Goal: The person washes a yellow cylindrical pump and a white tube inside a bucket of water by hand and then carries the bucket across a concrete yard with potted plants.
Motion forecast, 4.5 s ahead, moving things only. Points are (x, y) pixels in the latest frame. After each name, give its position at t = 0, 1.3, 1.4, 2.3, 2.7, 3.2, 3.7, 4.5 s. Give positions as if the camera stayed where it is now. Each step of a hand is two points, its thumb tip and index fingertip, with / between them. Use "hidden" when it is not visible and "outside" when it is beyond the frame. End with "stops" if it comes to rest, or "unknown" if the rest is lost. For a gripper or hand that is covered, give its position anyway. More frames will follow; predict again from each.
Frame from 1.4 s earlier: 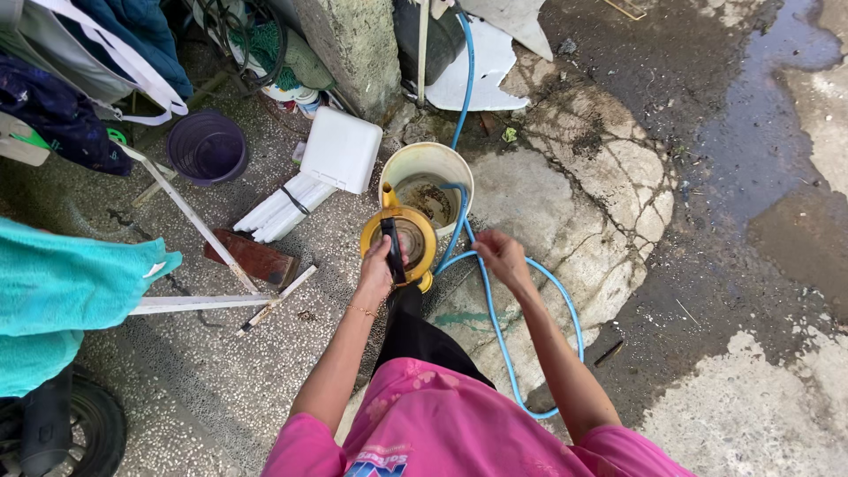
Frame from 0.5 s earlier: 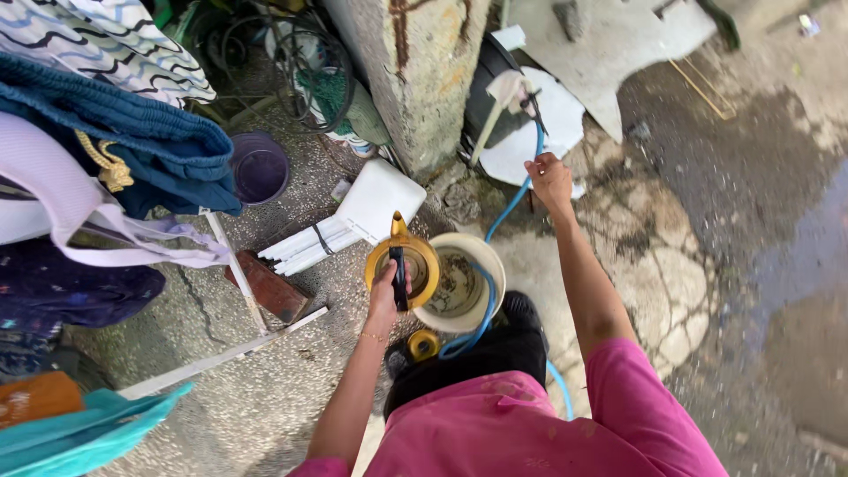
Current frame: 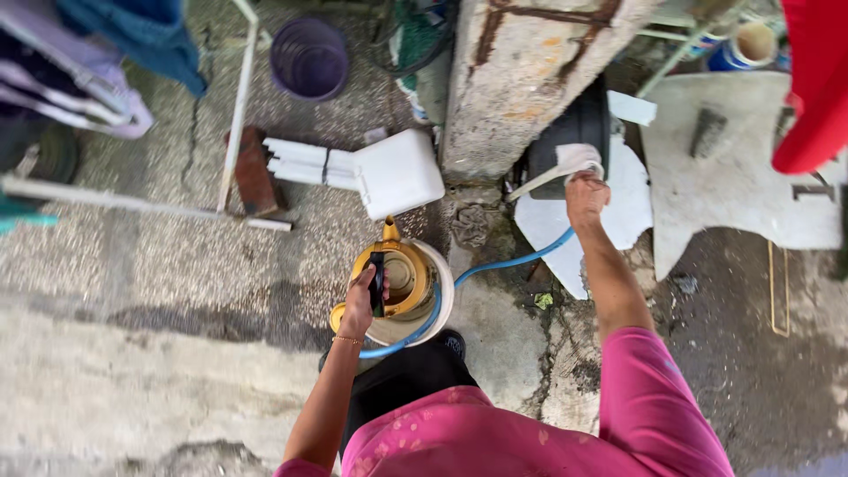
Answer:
yellow kettle with black handle: (391, 276) (365, 315) (366, 319) (373, 363) (368, 362) (377, 373) stops
blue garden hose: (417, 331) (417, 331) (417, 331) (417, 331) (422, 325) (444, 315) (470, 327) (493, 335)
left hand: (372, 264)/(386, 273) (350, 308)/(366, 310) (351, 313)/(367, 312) (354, 367)/(370, 362) (354, 373)/(370, 366) (356, 386)/(373, 378) (357, 382)/(374, 375) (356, 370)/(372, 364)
right hand: (574, 177)/(581, 165) (431, 268)/(437, 267) (425, 272)/(430, 275) (407, 314)/(411, 314) (398, 325)/(413, 323) (433, 309)/(446, 285) (455, 289)/(456, 278) (463, 292)/(461, 289)

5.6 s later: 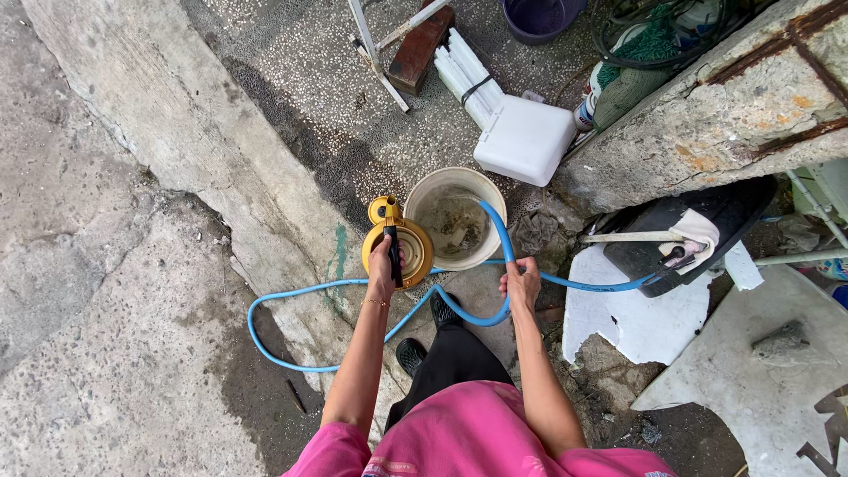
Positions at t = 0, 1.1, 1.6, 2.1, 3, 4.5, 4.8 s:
blue garden hose: (490, 321) (487, 326) (488, 330) (497, 333) (498, 338) (495, 330) (494, 327)
right hand: (509, 261)/(512, 267) (508, 258)/(511, 253) (508, 261)/(511, 255) (518, 263)/(522, 258) (516, 265)/(524, 256) (514, 257)/(522, 244) (513, 259)/(520, 245)

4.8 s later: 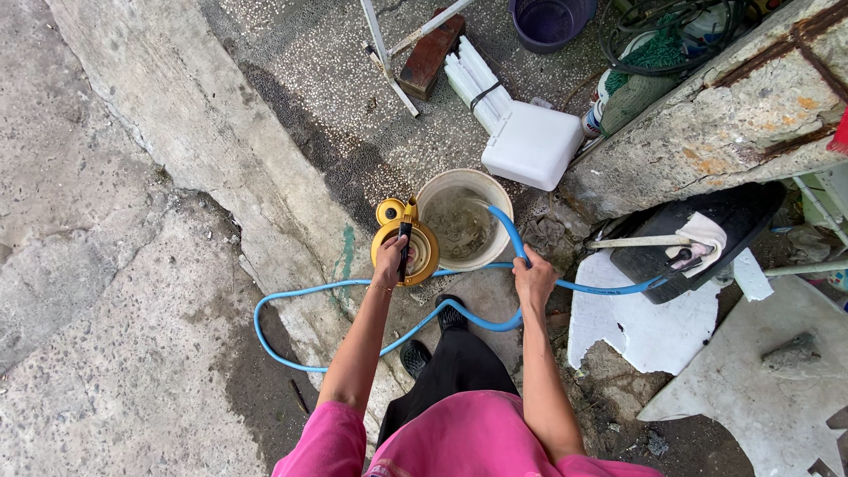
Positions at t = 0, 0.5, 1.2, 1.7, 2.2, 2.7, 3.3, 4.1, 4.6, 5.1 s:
yellow kettle with black handle: (405, 250) (401, 252) (398, 253) (392, 254) (391, 255) (394, 256) (393, 258) stops
left hand: (405, 234)/(410, 236) (402, 234)/(406, 237) (398, 237)/(402, 239) (391, 238)/(397, 240) (390, 238)/(396, 241) stops
right hand: (519, 259)/(526, 245) (516, 259)/(523, 249) (502, 256)/(507, 247) (499, 254)/(506, 243) (508, 258)/(515, 246) (504, 259)/(510, 248) (510, 261)/(518, 249) (501, 253)/(507, 242) (506, 261)/(511, 249) (511, 252)/(518, 240)

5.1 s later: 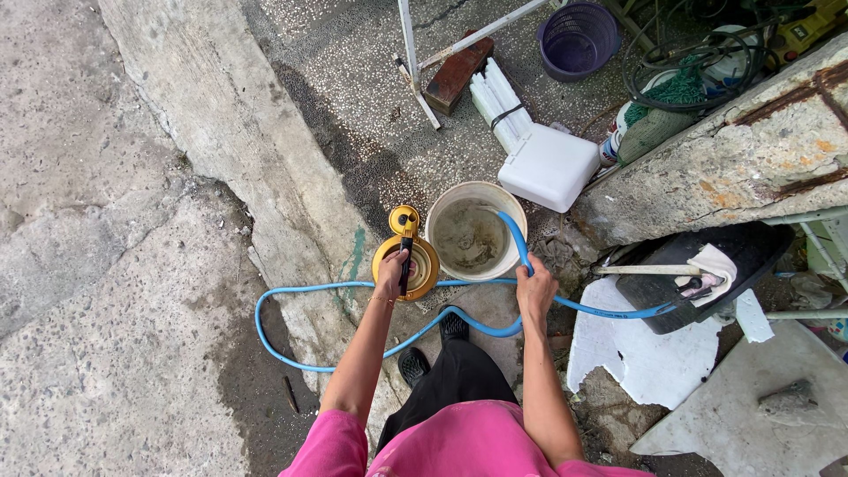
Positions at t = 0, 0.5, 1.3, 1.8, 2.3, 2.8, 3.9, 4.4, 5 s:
right hand: (524, 265)/(531, 254) (521, 268)/(528, 256) (518, 254)/(525, 243) (500, 260)/(504, 247) (511, 257)/(517, 243) (527, 271)/(533, 261) (512, 259)/(520, 248) stops

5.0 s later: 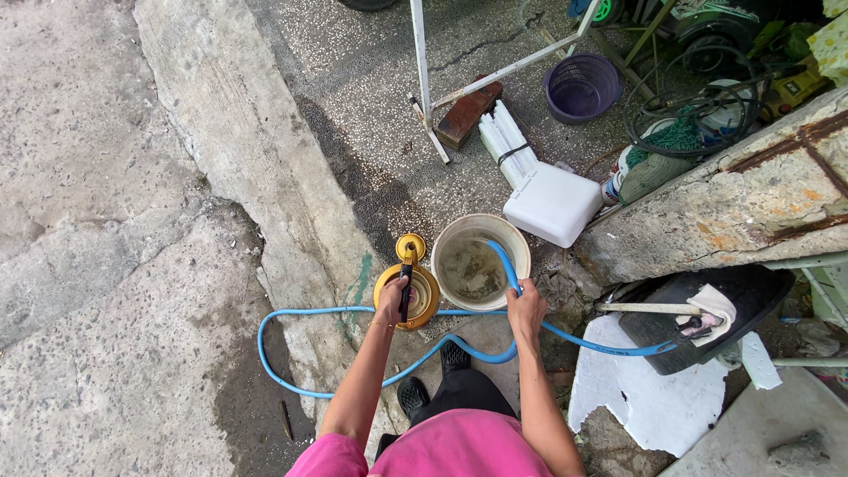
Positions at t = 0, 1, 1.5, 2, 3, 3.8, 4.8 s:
yellow kettle with black handle: (407, 294) (411, 291) (410, 292) (416, 294) (461, 298) (454, 288) (447, 289)
blue garden hose: (497, 358) (499, 357) (499, 357) (499, 355) (458, 338) (443, 326) (459, 325)
left hand: (408, 272)/(413, 276) (411, 270)/(416, 274) (410, 269)/(416, 274) (416, 275)/(421, 278) (482, 308)/(468, 301) (473, 297)/(454, 293) (471, 303)/(457, 293)
right hand: (512, 289)/(518, 284) (516, 287)/(521, 284) (514, 288)/(520, 283) (518, 290)/(524, 286) (484, 275)/(490, 278) (676, 323)/(688, 299) (483, 281)/(481, 287)

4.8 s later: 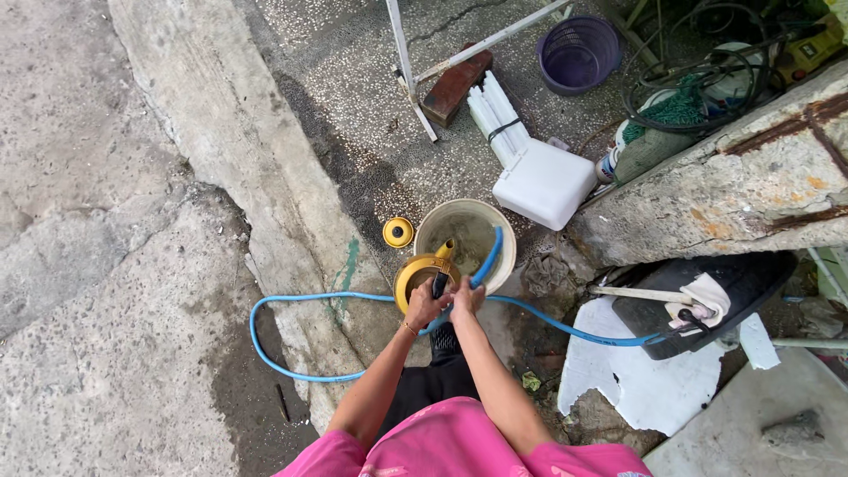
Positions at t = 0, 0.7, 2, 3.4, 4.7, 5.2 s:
yellow kettle with black handle: (428, 281) (419, 285) (428, 282) (458, 258) stops
blue garden hose: (444, 315) (456, 334) (479, 357) (478, 310) stops
left hand: (452, 295)/(439, 285) (437, 284)/(422, 291) (444, 277)/(433, 283) (463, 246)/(462, 250) (387, 260)/(392, 264) (355, 269)/(363, 270)
right hand: (466, 272)/(464, 277) (482, 278)/(486, 285) (498, 302)/(499, 302) (531, 251)/(509, 260) (456, 258)/(460, 262) (452, 259)/(459, 259)

